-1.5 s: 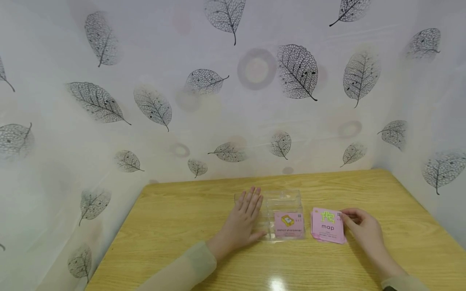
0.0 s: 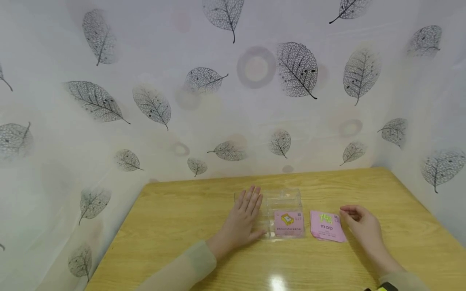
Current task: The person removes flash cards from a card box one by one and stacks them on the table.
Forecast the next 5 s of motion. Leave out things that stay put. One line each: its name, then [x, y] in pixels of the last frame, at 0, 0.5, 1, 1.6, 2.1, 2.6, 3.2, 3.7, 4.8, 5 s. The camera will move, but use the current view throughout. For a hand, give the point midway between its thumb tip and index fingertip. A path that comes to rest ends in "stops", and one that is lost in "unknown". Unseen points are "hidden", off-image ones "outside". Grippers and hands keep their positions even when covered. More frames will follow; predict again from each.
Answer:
right hand: [342, 210] [339, 210] [333, 210] [322, 213] [314, 213] [309, 213] [305, 215] [303, 215] stops

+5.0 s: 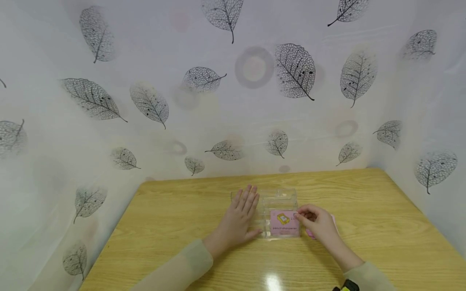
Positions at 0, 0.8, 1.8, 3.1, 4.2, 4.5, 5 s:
pink "pencil sharpener" flash card: [285, 222] [285, 223] [285, 221] [287, 216] [294, 214] [298, 215] [302, 216]
right hand: [296, 215] [297, 214] [297, 213] [301, 210] [307, 206] [310, 206] [314, 206]

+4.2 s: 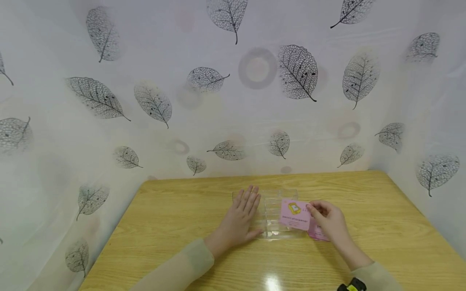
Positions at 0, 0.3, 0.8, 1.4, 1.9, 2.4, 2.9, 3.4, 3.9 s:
pink "pencil sharpener" flash card: [295, 214] [299, 215] [304, 216] [308, 217] [313, 217] [318, 216] [321, 218] [322, 220] [321, 222]
right hand: [308, 207] [311, 207] [316, 207] [321, 207] [326, 206] [332, 206] [334, 207] [334, 209] [333, 211]

